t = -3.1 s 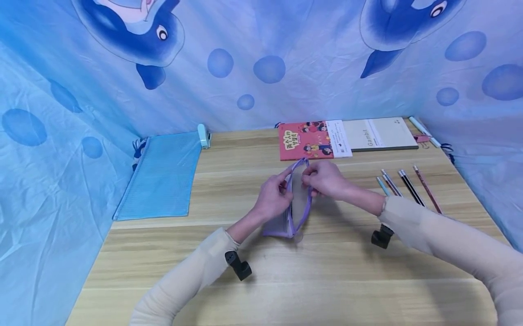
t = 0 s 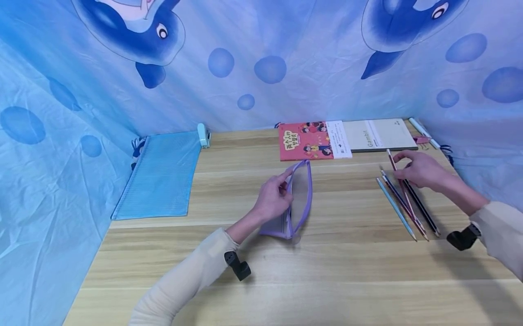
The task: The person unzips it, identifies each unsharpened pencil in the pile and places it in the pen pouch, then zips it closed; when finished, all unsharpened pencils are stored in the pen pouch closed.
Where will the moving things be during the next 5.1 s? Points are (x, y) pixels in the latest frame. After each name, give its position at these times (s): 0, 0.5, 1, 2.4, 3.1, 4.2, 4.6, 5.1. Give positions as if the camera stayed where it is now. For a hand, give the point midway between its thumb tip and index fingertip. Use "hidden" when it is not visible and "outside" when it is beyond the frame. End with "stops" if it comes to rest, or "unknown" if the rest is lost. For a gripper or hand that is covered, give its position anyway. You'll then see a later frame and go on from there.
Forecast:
purple mesh pen pouch: (294, 204) (294, 204) (294, 203) (293, 204) (294, 203) (294, 197) (300, 190) (299, 188)
red unsharpened pencil: (403, 187) (369, 180) (331, 179) (298, 195) hidden hidden hidden hidden
left hand: (286, 183) (286, 183) (286, 183) (287, 180) (285, 182) (273, 190) (258, 203) (261, 196)
right hand: (391, 168) (363, 160) (329, 160) (297, 185) (318, 166) (325, 180) (335, 175) (317, 178)

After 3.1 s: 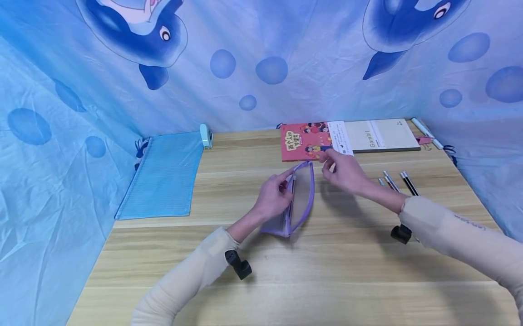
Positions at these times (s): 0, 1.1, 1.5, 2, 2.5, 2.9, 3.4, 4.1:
purple mesh pen pouch: (295, 203) (295, 197) (302, 191) (301, 188) (309, 184) (307, 188) (307, 186) (294, 188)
left hand: (287, 182) (275, 191) (260, 203) (262, 196) (261, 198) (262, 196) (262, 193) (253, 189)
right hand: (319, 166) (326, 180) (337, 175) (318, 179) (252, 196) (258, 193) (263, 192) (312, 174)

